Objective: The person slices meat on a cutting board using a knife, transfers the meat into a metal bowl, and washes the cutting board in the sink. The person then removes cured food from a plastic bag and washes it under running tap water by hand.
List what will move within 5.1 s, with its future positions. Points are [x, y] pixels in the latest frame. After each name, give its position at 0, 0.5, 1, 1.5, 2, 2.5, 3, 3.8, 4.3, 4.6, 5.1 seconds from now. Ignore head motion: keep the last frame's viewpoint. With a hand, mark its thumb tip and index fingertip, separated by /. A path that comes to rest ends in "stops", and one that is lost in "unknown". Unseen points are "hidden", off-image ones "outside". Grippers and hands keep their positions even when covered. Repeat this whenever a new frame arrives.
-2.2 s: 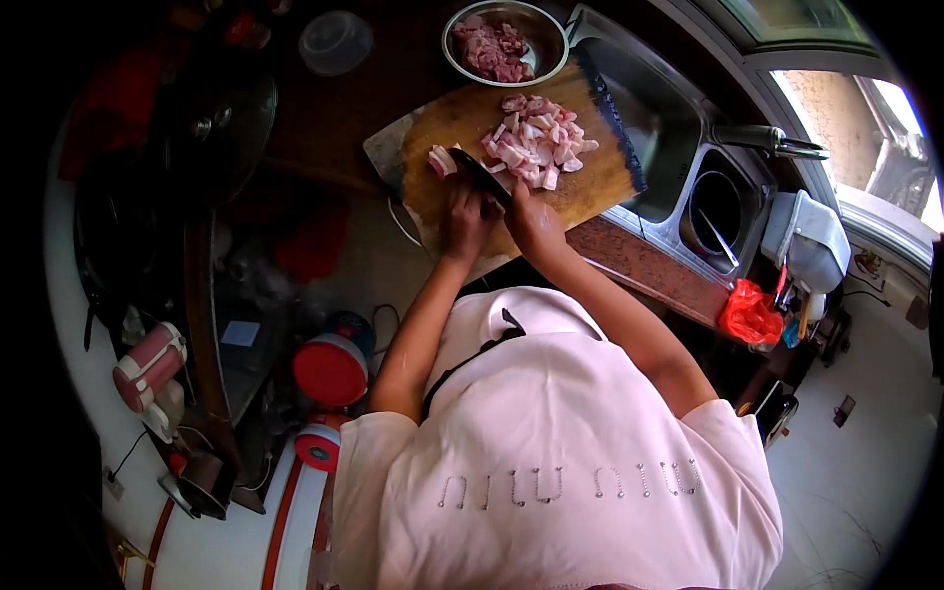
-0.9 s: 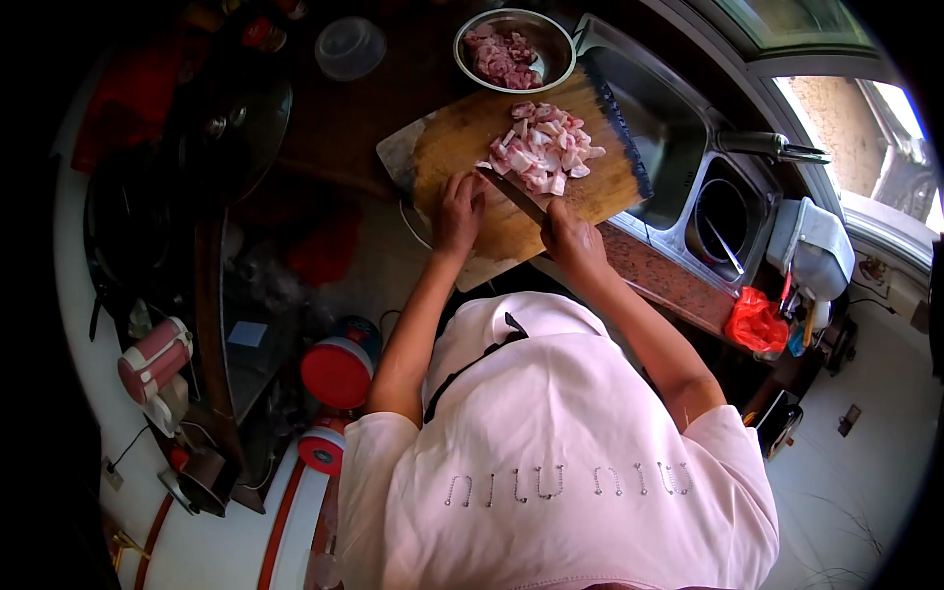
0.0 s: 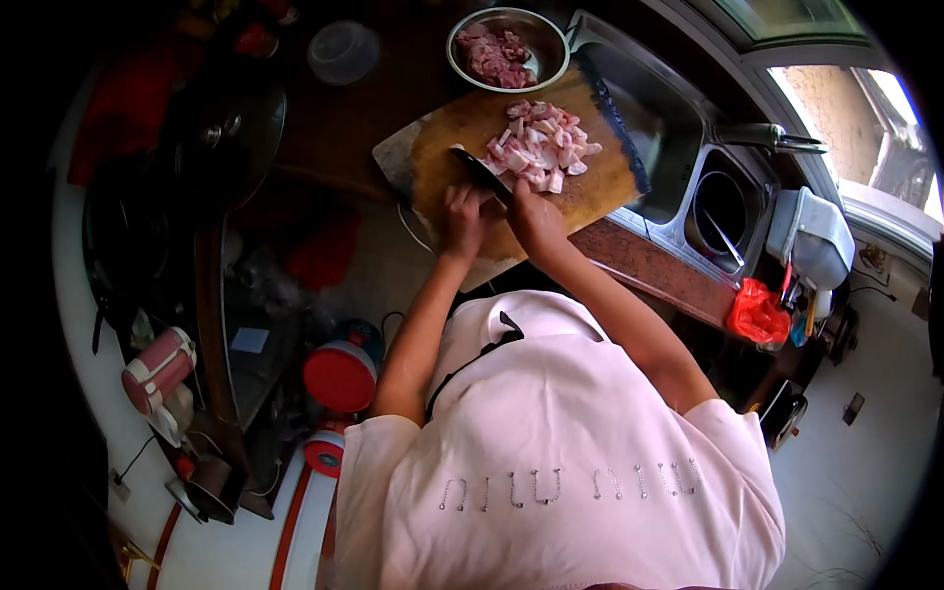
cleaver with black handle: [484, 174] [519, 196] [501, 189] [498, 194] [510, 191] [484, 180] [472, 176] [489, 192] [480, 188] [496, 197] [488, 198]
left hand: [495, 203]/[493, 195] [486, 203]/[478, 187] [482, 202]/[478, 187] [481, 198]/[476, 189] [481, 196]/[477, 183] [477, 197]/[475, 192] [479, 201]/[479, 194] [473, 200]/[473, 195] stops
right hand: [519, 204]/[523, 197] [545, 224]/[552, 217] [531, 211]/[537, 201] [527, 225]/[533, 214] [540, 222]/[546, 212] [517, 207]/[521, 197] [506, 208]/[509, 198] [523, 217]/[527, 208] [516, 220]/[517, 208] [528, 225]/[534, 216] [524, 226]/[527, 218]

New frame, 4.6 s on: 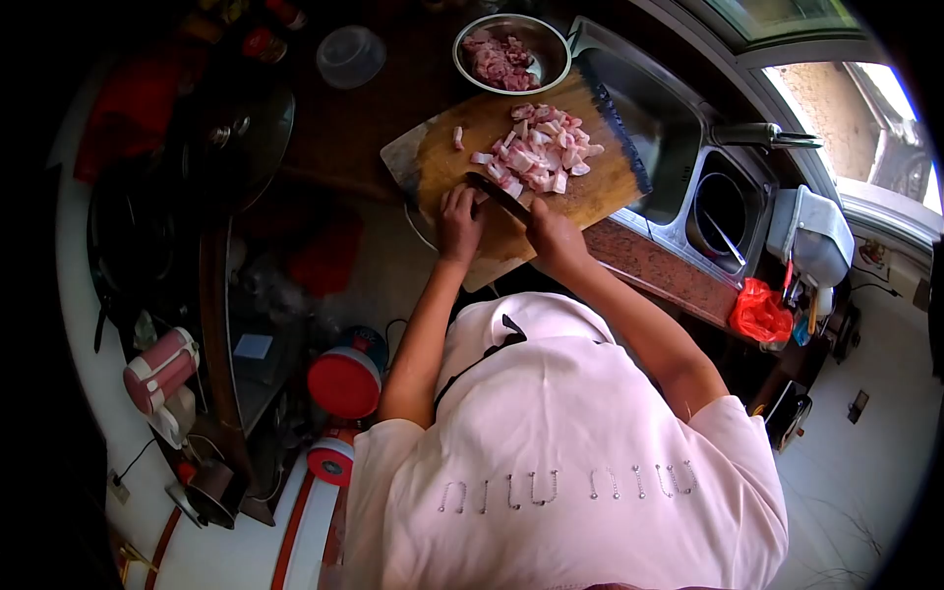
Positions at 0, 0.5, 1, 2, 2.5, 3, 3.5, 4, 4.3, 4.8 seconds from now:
cleaver with black handle: [501, 196] [495, 197] [494, 200] [505, 211] [501, 220] [488, 198] [475, 185] [498, 186] [544, 174] [562, 200]
left hand: [484, 200]/[476, 192] [479, 203]/[477, 195] [482, 198]/[477, 194] [481, 220]/[479, 216] [478, 218]/[477, 214] [481, 217]/[480, 211] [493, 208]/[488, 200] [491, 208]/[488, 205] [477, 164]/[469, 145] [541, 201]/[554, 187]
right hand: [533, 223]/[539, 215] [530, 225]/[533, 217] [528, 225]/[530, 216] [539, 236]/[545, 227] [537, 242]/[541, 236] [517, 221]/[526, 208] [508, 210]/[513, 203] [523, 211]/[534, 200] [554, 208]/[568, 198] [583, 223]/[584, 215]

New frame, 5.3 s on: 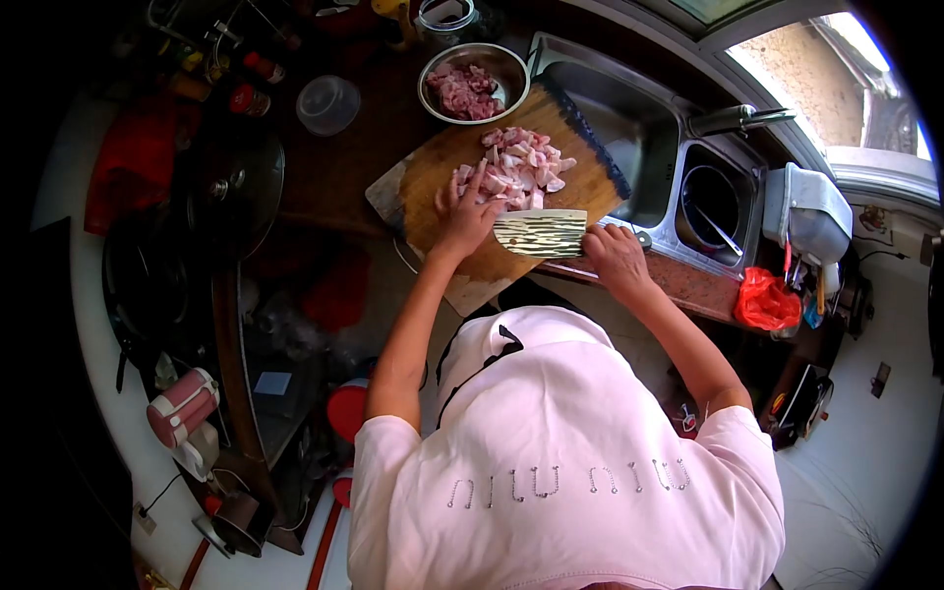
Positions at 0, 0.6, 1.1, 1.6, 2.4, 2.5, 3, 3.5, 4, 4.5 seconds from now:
cleaver with black handle: [549, 233] [532, 157] [554, 162] [558, 167] stops
translucent dish box lid: [819, 215] [819, 215] [819, 215] [819, 215] [819, 215] [819, 215] [819, 215] [819, 215] [831, 230] [822, 211]
left hand: [498, 205]/[501, 192] [491, 214]/[482, 185] [483, 222]/[473, 192] [492, 239]/[489, 212] [593, 298]/[602, 272] [616, 304]/[628, 280] [688, 297]/[703, 279] [729, 274]/[740, 258] [726, 287]/[732, 268] [718, 300]/[722, 282]
right hand: [590, 250]/[591, 243] [563, 192]/[555, 168] [577, 206]/[575, 177] [561, 227]/[564, 201] [668, 343]/[670, 342] [681, 351]/[680, 352] [740, 343]/[736, 349] [804, 290]/[805, 287] [836, 265]/[839, 263] [812, 246]/[810, 242]

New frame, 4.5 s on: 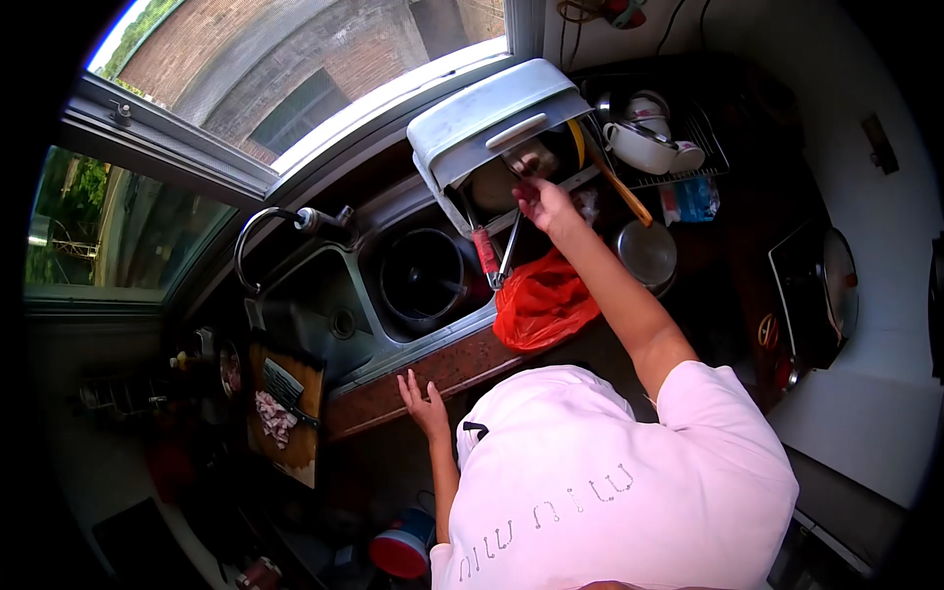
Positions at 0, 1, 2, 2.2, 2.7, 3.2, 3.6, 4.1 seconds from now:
large steel bowl: hidden hidden [524, 169] [532, 166] [545, 183] [574, 222] [473, 223] [439, 204]
translucent dish box lid: [501, 124] [495, 119] [495, 119] [495, 119] [495, 119] [495, 119] [489, 112] [515, 101]
left hand: [430, 384]/[410, 370] [423, 388]/[406, 373] [429, 352]/[418, 333] [442, 341]/[432, 319] [450, 341]/[438, 319] [447, 324]/[436, 301] [446, 365]/[433, 346] [429, 405]/[412, 391]
right hand: [528, 177]/[522, 177] [516, 162]/[520, 161] [525, 214]/[528, 214] [528, 209]/[531, 212] [543, 234]/[546, 242] [620, 224]/[630, 234] [521, 181]/[498, 149] [489, 163]/[482, 151]

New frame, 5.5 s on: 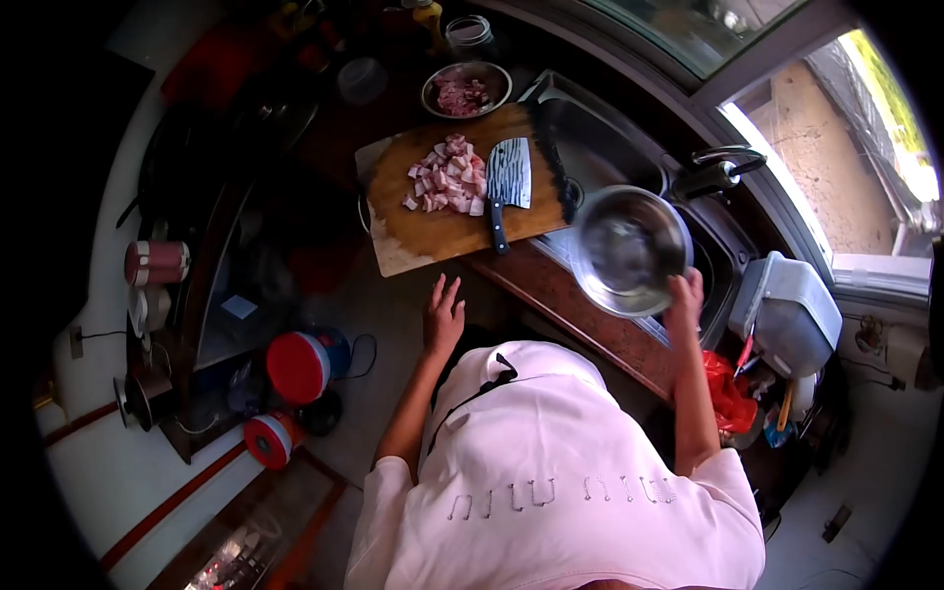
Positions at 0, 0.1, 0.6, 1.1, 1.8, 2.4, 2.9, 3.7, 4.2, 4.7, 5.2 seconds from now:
cleaver with black handle: [507, 180] [507, 180] [507, 180] [512, 172] [549, 203] [492, 218] [459, 178] [476, 160] [495, 177] [461, 196] [440, 166]
large steel bowl: [631, 251] [564, 228] [369, 152] [371, 143] stops
pile of sliced pork belly: [447, 177] [447, 177] [447, 177] [447, 177] [447, 177] [463, 172] [428, 141] [376, 146] stops
left hand: [462, 303]/[458, 280] [460, 298]/[455, 273] [395, 264]/[392, 240] [391, 223]/[388, 192] [452, 216]/[436, 156] [472, 198]/[452, 144] [430, 158]/[392, 110] [404, 195]/[395, 172] [436, 207]/[406, 160] [439, 201]/[413, 156] [403, 161]/[383, 130]
right hand: [675, 276]/[677, 269] [616, 248]/[618, 236] [402, 157]/[413, 147] [447, 187]/[456, 176] [533, 214]/[531, 231] [482, 208]/[485, 223] [433, 167]/[443, 183] [470, 170]/[482, 164] [495, 195]/[505, 204] [456, 209]/[460, 220] [423, 183]/[432, 191]

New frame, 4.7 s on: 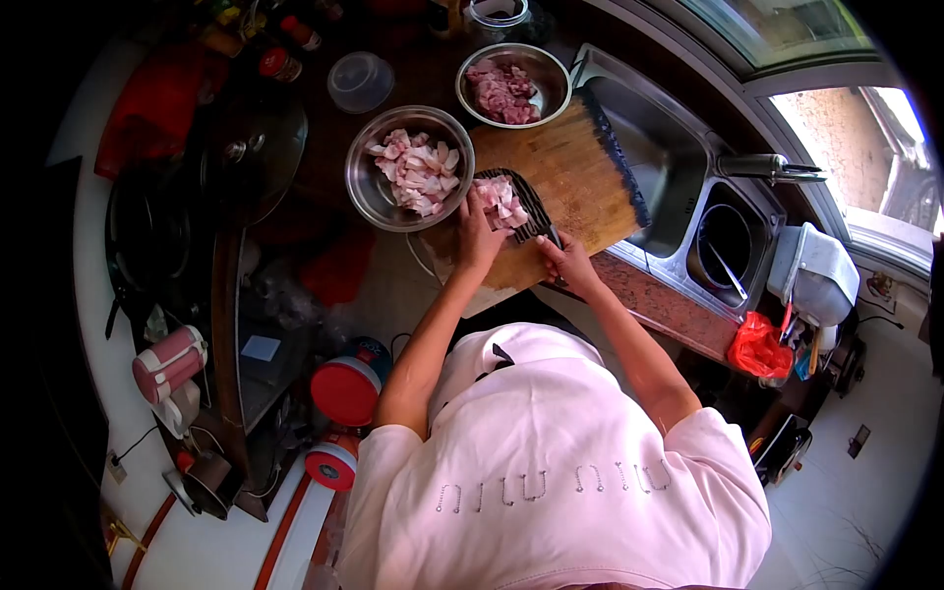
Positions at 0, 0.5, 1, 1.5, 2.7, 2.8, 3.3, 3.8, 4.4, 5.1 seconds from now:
cleaver with black handle: [528, 211] [514, 194] [529, 163] [570, 204] [551, 204] stops
wooden cutting board: [535, 199] [535, 199] [535, 199] [535, 199] [535, 199] [535, 199] [535, 199] [520, 201] [511, 193] [515, 211]
large steel bowl: [410, 168] [410, 168] [410, 168] [410, 168] [410, 166] [408, 164] [358, 155] stops
left hand: [513, 227]/[471, 180] [479, 201]/[445, 165] [493, 234]/[489, 220] [499, 218]/[500, 210] [411, 228]/[400, 205] [404, 236]/[394, 213] [387, 270]/[380, 249] [443, 265]/[410, 245] stops
right hand: [540, 239]/[544, 248] [521, 232]/[530, 237] [540, 215]/[546, 226] [575, 247]/[578, 255] [447, 208]/[451, 199] [443, 194]/[451, 185] [420, 201]/[425, 193] [555, 139]/[558, 130] [622, 160]/[643, 155] [690, 218]/[699, 214]

